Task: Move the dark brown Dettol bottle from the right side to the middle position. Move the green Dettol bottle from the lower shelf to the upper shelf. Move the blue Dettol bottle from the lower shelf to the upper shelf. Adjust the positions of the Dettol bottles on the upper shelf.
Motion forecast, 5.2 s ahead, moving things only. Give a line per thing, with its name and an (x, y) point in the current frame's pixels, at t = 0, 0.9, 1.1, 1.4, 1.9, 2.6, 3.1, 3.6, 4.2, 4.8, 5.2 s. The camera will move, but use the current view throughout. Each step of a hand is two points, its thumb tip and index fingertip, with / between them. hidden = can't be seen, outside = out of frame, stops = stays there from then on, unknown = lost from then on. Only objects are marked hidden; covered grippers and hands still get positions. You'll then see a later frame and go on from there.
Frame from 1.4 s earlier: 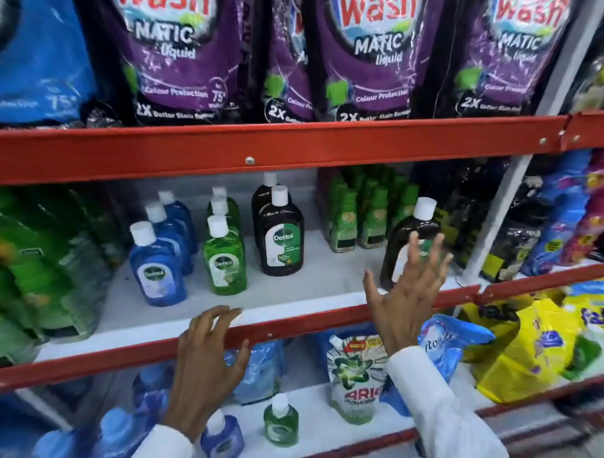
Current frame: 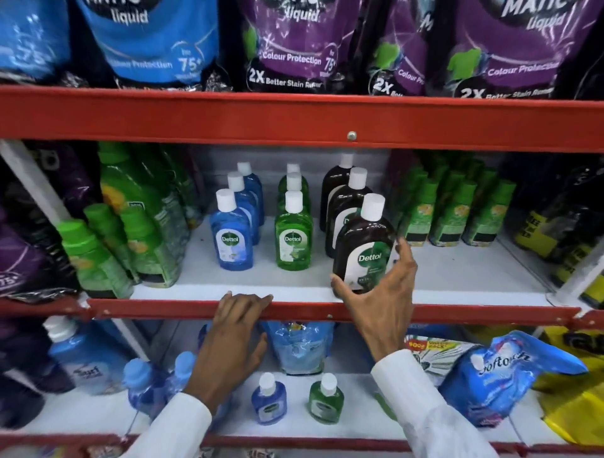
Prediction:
green Dettol bottle: (326, 400) (312, 359) (295, 287) (290, 255) (287, 257) (279, 251) stops
blue Dettol bottle: (269, 400) (269, 400) (269, 400) (269, 400) (269, 400) (266, 400) (223, 281) (224, 258) (231, 257) (226, 259) (221, 258)
left hand: (265, 338)/(271, 300) (233, 334)/(241, 294) (232, 335)/(241, 294) (226, 339)/(242, 296) (226, 338)/(241, 295) (198, 336)/(206, 294) (191, 335)/(199, 295) (186, 300)/(186, 272) (223, 282)/(214, 265) (220, 286)/(213, 268) (250, 285)/(249, 276)
right hand: (335, 276)/(399, 242) (310, 370)/(316, 330) (296, 288)/(312, 241) (284, 249)/(304, 224) (284, 256)/(301, 212) (270, 407)/(263, 383) (216, 280)/(226, 238) (217, 254)/(223, 220) (239, 279)/(244, 268) (236, 282)/(242, 265) (304, 280)/(311, 270)

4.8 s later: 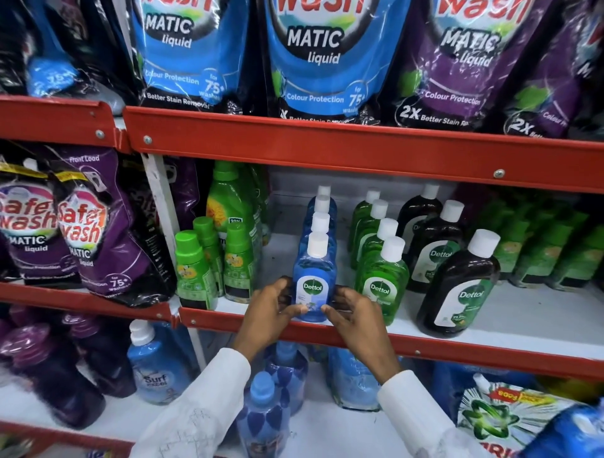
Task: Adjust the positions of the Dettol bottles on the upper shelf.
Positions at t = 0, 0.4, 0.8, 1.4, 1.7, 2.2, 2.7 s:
left hand: (308, 308)/(299, 289) (352, 312)/(353, 303) (370, 305)/(363, 288) (372, 311)/(367, 296) (367, 309)/(362, 296) (446, 319)/(436, 302) (441, 316)/(422, 295)
right hand: (324, 306)/(328, 289) (400, 312)/(410, 303) (395, 309)/(396, 295) (399, 313)/(398, 296) (417, 322)/(421, 304) (477, 317)/(473, 296) (478, 323)/(476, 307)

